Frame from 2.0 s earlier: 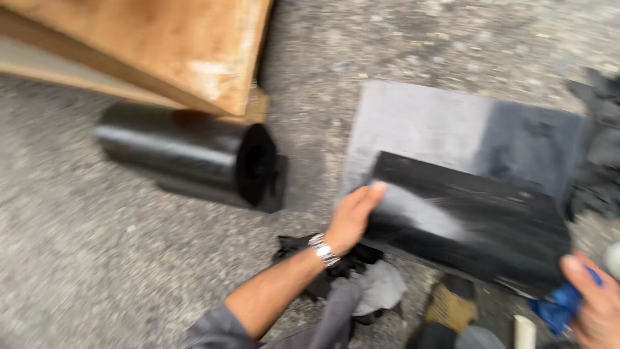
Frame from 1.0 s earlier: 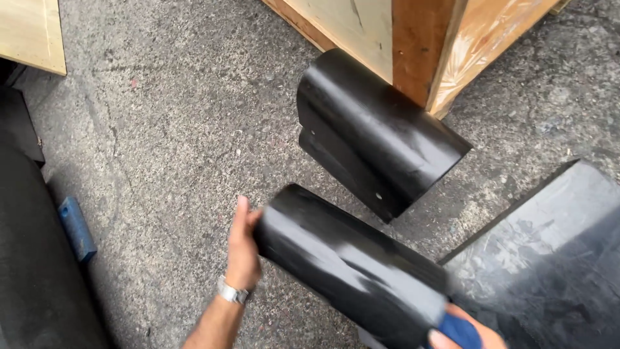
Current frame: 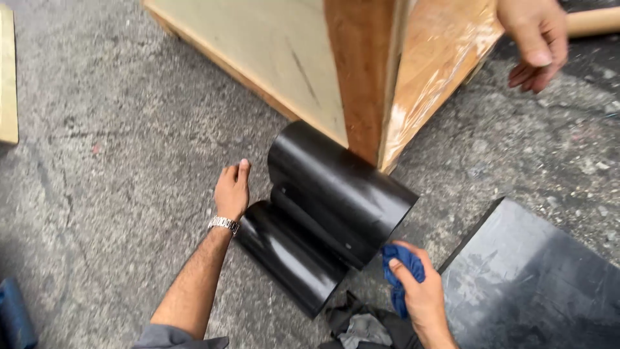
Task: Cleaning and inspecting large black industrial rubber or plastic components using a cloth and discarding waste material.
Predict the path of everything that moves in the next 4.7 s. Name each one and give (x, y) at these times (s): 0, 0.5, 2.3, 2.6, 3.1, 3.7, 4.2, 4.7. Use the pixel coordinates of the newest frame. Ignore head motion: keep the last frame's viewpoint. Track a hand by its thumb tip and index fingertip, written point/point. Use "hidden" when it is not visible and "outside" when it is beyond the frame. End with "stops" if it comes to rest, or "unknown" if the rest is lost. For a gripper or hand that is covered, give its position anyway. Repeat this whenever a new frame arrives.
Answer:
black rubber fender: (341, 191) (334, 171) (524, 174) (539, 149) (516, 91) outside hidden hidden
blue cloth: (401, 274) (412, 269) hidden (610, 219) outside outside outside outside
black and grey rag bundle: (368, 325) (368, 325) hidden hidden hidden hidden (410, 323) (419, 336)
left hand: (247, 163)/(247, 173) (284, 128)/(269, 118) (437, 108)/(442, 113) (430, 75)/(444, 84) (390, 76)/(404, 77) (568, 179)/(560, 173) outside outside
right hand: (391, 261)/(393, 246) (404, 261)/(397, 249) (578, 234)/(583, 220) (564, 203)/(577, 194) (583, 105)/(598, 99) (589, 76)/(583, 74) outside outside

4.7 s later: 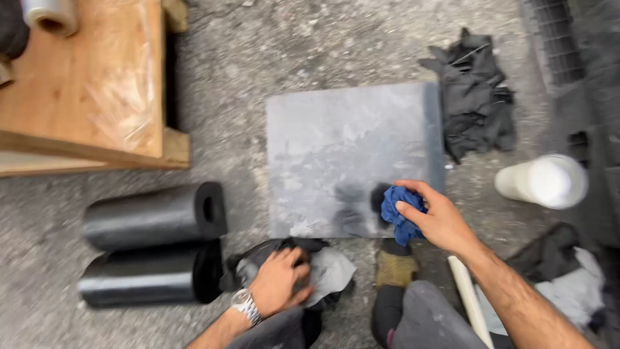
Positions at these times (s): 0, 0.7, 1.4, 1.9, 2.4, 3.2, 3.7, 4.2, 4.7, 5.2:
black rubber fender: hidden hidden hidden hidden outside (359, 149) (359, 149) (359, 149) (352, 164) (364, 166)
blue cloth: (402, 212) (592, 272) (578, 277) stops
black and grey rag bundle: (295, 273) (307, 248) hidden hidden (340, 341) (311, 256) (359, 244) (361, 138) (314, 126) (297, 140)
left hand: (312, 292)/(308, 274) (300, 270)/(299, 248) (590, 273)/(559, 221) unknown
right hand: (401, 208)/(401, 184) (547, 273)/(572, 261) unknown

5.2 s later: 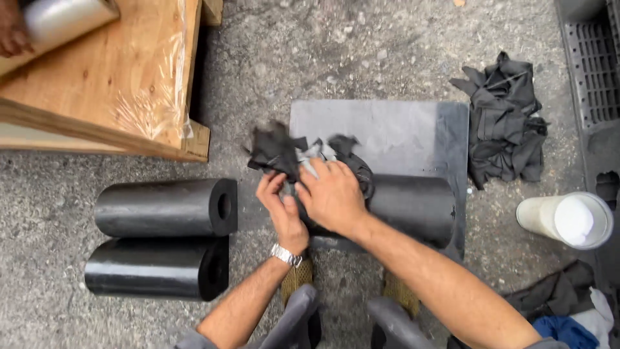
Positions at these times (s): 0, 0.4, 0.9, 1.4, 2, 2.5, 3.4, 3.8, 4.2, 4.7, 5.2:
black rubber fender: (380, 207) (376, 205) (375, 206) (376, 210) (353, 197) (356, 205) (365, 181) (378, 191) (368, 187) (358, 189) (376, 194)
black and grey rag bundle: (310, 165) (413, 130) (457, 162) (468, 256) (421, 185) (376, 198) (442, 218) (334, 147) (443, 149) (373, 273) (261, 222)
left hand: (292, 198)/(281, 174) (311, 207)/(298, 186) (306, 203)/(297, 183) (287, 207)/(297, 186) (279, 195)/(287, 180) (267, 210)/(292, 204) (276, 207)/(298, 205) (294, 218)/(299, 204) (311, 224)/(295, 207) (310, 248)/(286, 215) (232, 228)/(235, 221)
right hand: (305, 189)/(310, 175) (421, 170)/(428, 165) (467, 218)/(459, 212) (427, 289)/(417, 275) (378, 237)/(362, 203) (335, 254)/(316, 237) (360, 232)/(351, 214) (312, 163)/(313, 152) (417, 157)/(413, 150) (408, 284)/(392, 257) (453, 179)/(457, 174)

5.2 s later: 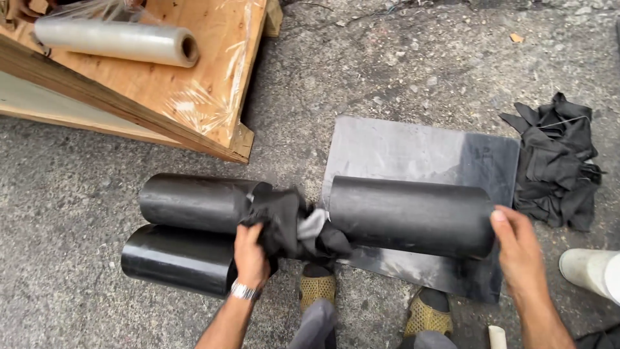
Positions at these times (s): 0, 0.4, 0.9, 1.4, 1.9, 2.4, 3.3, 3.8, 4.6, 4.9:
black rubber fender: (412, 216) (413, 210) (412, 219) (411, 176) (424, 157) (421, 161) (426, 159) (431, 170) (397, 181) (397, 181)
black and grey rag bundle: (291, 225) (317, 206) (309, 243) (316, 222) (471, 243) (436, 196) (414, 255) (316, 143) (478, 247) (541, 239)
left hand: (265, 226)/(269, 220) (327, 183)/(330, 177) (272, 231)/(285, 223) (289, 221)/(300, 222) (432, 209)/(462, 206) (433, 202)/(432, 173) (389, 252)/(417, 244) (309, 136)/(304, 125) (392, 240)/(397, 218) (394, 206)/(392, 186)
right hand: (498, 215)/(501, 209) (486, 203)/(471, 205) (492, 188)/(482, 203) (491, 174)/(477, 176) (511, 182)/(483, 190) (506, 178)/(483, 184) (509, 165)/(487, 168) (511, 174)/(497, 181) (506, 242)/(506, 236) (536, 202)/(538, 197)

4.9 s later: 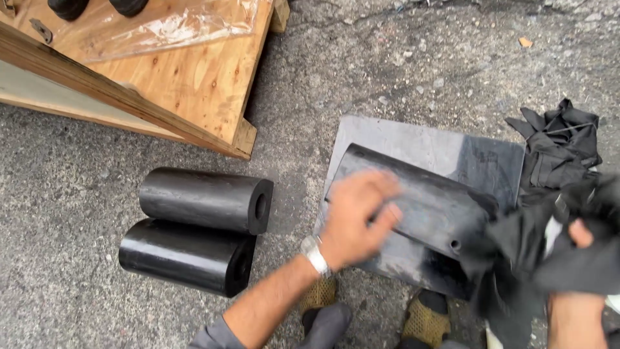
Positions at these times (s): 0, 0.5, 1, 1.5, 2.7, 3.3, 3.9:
black rubber fender: (415, 202) (420, 211) (415, 217) (415, 217) (468, 264) (467, 254) (460, 267)
black and grey rag bundle: (542, 254) (479, 258) (444, 332) (328, 300) (331, 327) stops
dark rag bundle: (560, 147) (560, 147) (560, 147) (560, 147) (560, 147) (572, 174) hidden
left hand: (400, 219)/(398, 198) (378, 187)/(374, 160) (390, 250)/(387, 214) (294, 293)/(288, 271) (441, 302)/(421, 207) (448, 322)/(446, 216) (461, 280)/(451, 195)
right hand: (538, 217)/(539, 212) (485, 242)/(481, 240) outside/(454, 328) (429, 302)/(427, 290) (541, 304)/(542, 282) (545, 211)/(567, 207) unknown

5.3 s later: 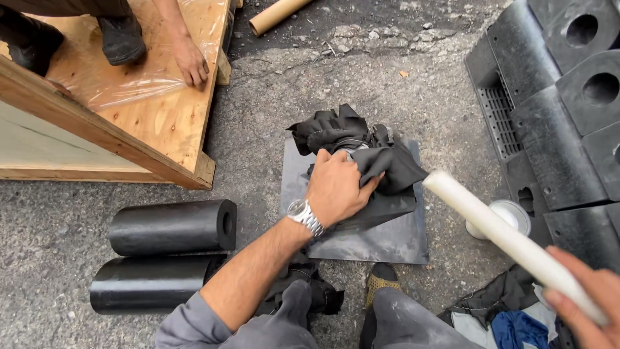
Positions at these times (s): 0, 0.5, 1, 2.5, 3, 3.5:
dark rag bundle: (358, 155) (359, 156) (346, 153) (329, 150) stops
white plastic rod: (518, 248) (503, 211) (487, 174) (433, 100) (449, 71) (439, 95)
left hand: (384, 185)/(367, 172) (372, 244)/(381, 215) (363, 206)/(346, 190) (440, 128)/(435, 121) (419, 141)/(417, 137) (409, 153)/(404, 142)

